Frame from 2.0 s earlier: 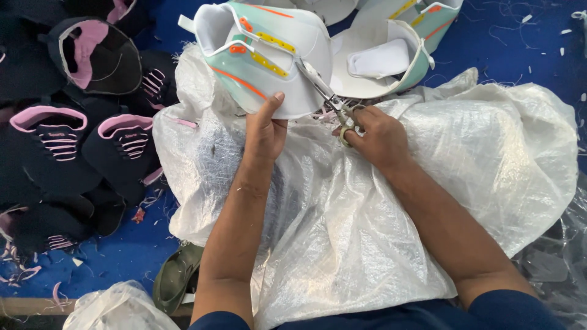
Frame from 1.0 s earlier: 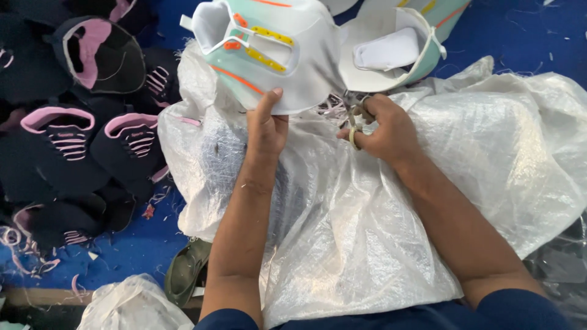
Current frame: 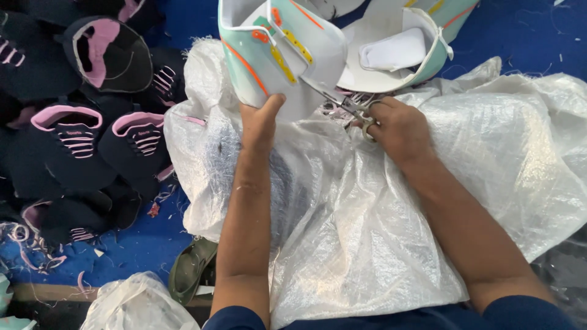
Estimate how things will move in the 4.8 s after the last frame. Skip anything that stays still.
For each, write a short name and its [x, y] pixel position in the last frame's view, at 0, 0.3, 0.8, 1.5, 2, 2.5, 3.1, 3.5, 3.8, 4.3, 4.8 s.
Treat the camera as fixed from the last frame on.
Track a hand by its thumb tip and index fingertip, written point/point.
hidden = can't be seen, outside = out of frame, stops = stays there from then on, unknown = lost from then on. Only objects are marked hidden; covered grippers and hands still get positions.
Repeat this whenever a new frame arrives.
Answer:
scissors with yellowish handles: [344, 103] [380, 91] [348, 101] [342, 107] [372, 94] [356, 90] [367, 81] [407, 69] [430, 69] [428, 69] [420, 73]
mint and white shoe upper: [283, 55] [275, 52] [265, 55] [291, 60] [286, 57] [247, 51] [277, 55] [298, 59] [341, 87] [348, 102] [281, 51]
left hand: [282, 97]/[269, 74] [286, 93]/[271, 74] [265, 91]/[254, 70] [284, 94]/[274, 69] [289, 94]/[275, 75] [265, 87]/[250, 66] [267, 95]/[267, 69] [285, 102]/[281, 72] [316, 126]/[320, 107] [319, 131]/[328, 112] [293, 104]/[294, 89]
right hand: [359, 125]/[375, 119] [361, 117]/[378, 112] [342, 132]/[370, 121] [349, 132]/[367, 127] [352, 120]/[367, 117] [352, 118]/[371, 117] [352, 110]/[386, 101] [374, 95]/[385, 102] [395, 81]/[389, 95] [402, 80]/[393, 82] [377, 106]/[383, 86]

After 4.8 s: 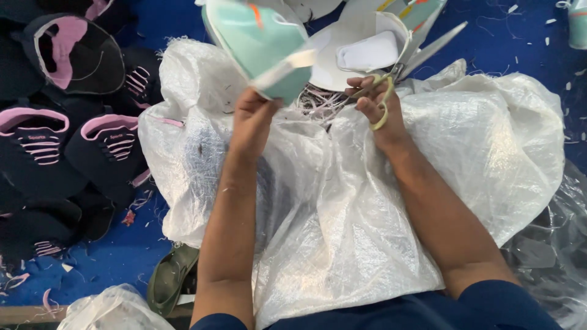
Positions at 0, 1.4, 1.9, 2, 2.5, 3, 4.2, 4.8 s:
scissors with yellowish handles: [401, 68] [375, 67] [375, 67] [375, 66] [374, 67] [370, 68] [352, 82] [379, 62]
mint and white shoe upper: [261, 46] [304, 85] [304, 84] [304, 84] [303, 84] [302, 84] [287, 72] [185, 28]
left hand: [275, 100]/[276, 84] [327, 114]/[311, 99] [297, 91]/[301, 93] [297, 92]/[298, 92] [311, 103]/[308, 99] [321, 108]/[311, 101] [260, 78]/[262, 75] [293, 138]/[254, 146]
right hand: [360, 101]/[365, 81] [345, 101]/[350, 96] [345, 103]/[351, 95] [344, 102]/[350, 96] [344, 102]/[349, 95] [341, 103]/[349, 97] [341, 122]/[344, 130] [364, 92]/[355, 107]

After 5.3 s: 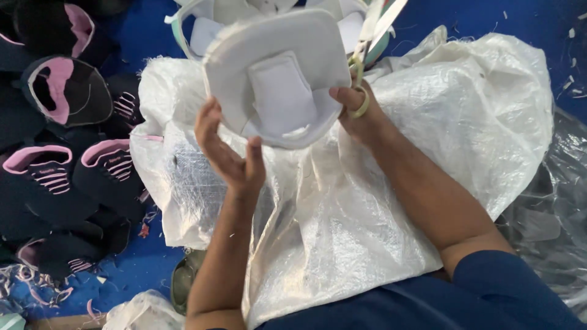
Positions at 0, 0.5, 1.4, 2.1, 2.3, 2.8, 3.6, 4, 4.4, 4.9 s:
scissors with yellowish handles: [362, 49] [372, 43] [357, 45] [366, 42] [393, 29] [390, 29] [389, 34] [316, 61] [300, 87] [303, 85]
mint and white shoe upper: [278, 81] [285, 81] [283, 95] [284, 93] [315, 183] hidden hidden hidden hidden hidden
mint and white shoe upper: [349, 23] [349, 23] [349, 23] [349, 23] [349, 23] [349, 23] [324, 23] [241, 30] [229, 50] [210, 51]
left hand: [257, 134]/[216, 111] [305, 156]/[291, 140] [220, 104]/[219, 98] [310, 160]/[306, 143] [263, 165]/[270, 151] unknown
right hand: [336, 93]/[317, 75] [344, 75]/[325, 68] [333, 82]/[324, 75] [344, 71]/[322, 71] [377, 47]/[355, 60] [373, 39]/[355, 54] [382, 40]/[356, 54] [322, 72]/[305, 90] [305, 88]/[297, 118] [303, 92]/[303, 116]

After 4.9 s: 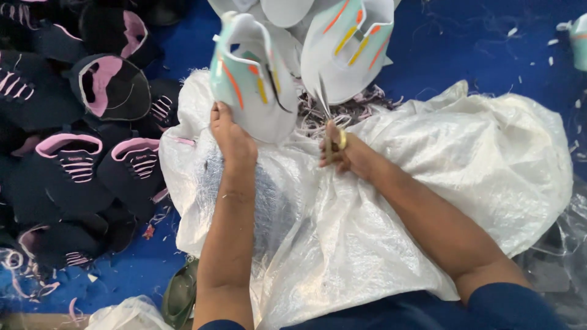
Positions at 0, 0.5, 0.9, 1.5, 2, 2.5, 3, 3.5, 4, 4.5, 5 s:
scissors with yellowish handles: [329, 119] [321, 118] [325, 128] [336, 115] [370, 94] [370, 91] [367, 91] [359, 87] [355, 109] [342, 140] [320, 155]
mint and white shoe upper: [254, 79] [255, 79] [250, 87] [248, 92] [309, 111] [314, 117] [309, 116] [303, 118] [300, 121] [247, 120] [253, 120]
thin black fabric strip: [276, 94] [276, 94] [276, 94] [276, 94] [276, 94] [289, 139] hidden hidden hidden hidden hidden
left hand: [220, 102]/[225, 92] [210, 105]/[218, 91] [203, 109]/[215, 97] [204, 109]/[218, 93] [275, 109]/[270, 95] [317, 142]/[312, 133] [256, 103]/[242, 94] [259, 104]/[261, 103] [286, 127]/[279, 106] [234, 135]/[234, 117] [237, 133]/[238, 116]
right hand: [330, 124]/[324, 146] [326, 122]/[314, 148] [339, 128]/[319, 160] [344, 121]/[329, 141] [348, 110]/[337, 104] [348, 108]/[342, 103] [341, 109]/[336, 103] [331, 127]/[325, 108] [328, 147]/[324, 129] [339, 160]/[351, 149] [328, 188]/[339, 163]

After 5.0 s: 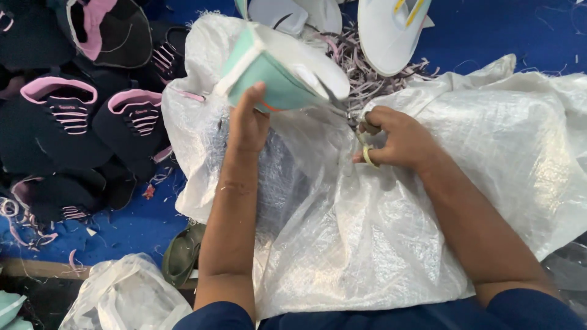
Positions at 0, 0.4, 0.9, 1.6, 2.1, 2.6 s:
mint and white shoe upper: [280, 72] [302, 79] [301, 77] [305, 77] [311, 77] [245, 65]
left hand: [258, 86]/[259, 63] [278, 95]/[279, 72] [282, 92]/[283, 72] [297, 101]/[295, 82] [306, 106]/[304, 90] [311, 125]/[293, 90]
right hand: [356, 160]/[372, 132] [352, 162]/[373, 143] [350, 162]/[369, 142] [347, 154]/[369, 136] [346, 149]/[369, 134] [348, 134]/[375, 134]

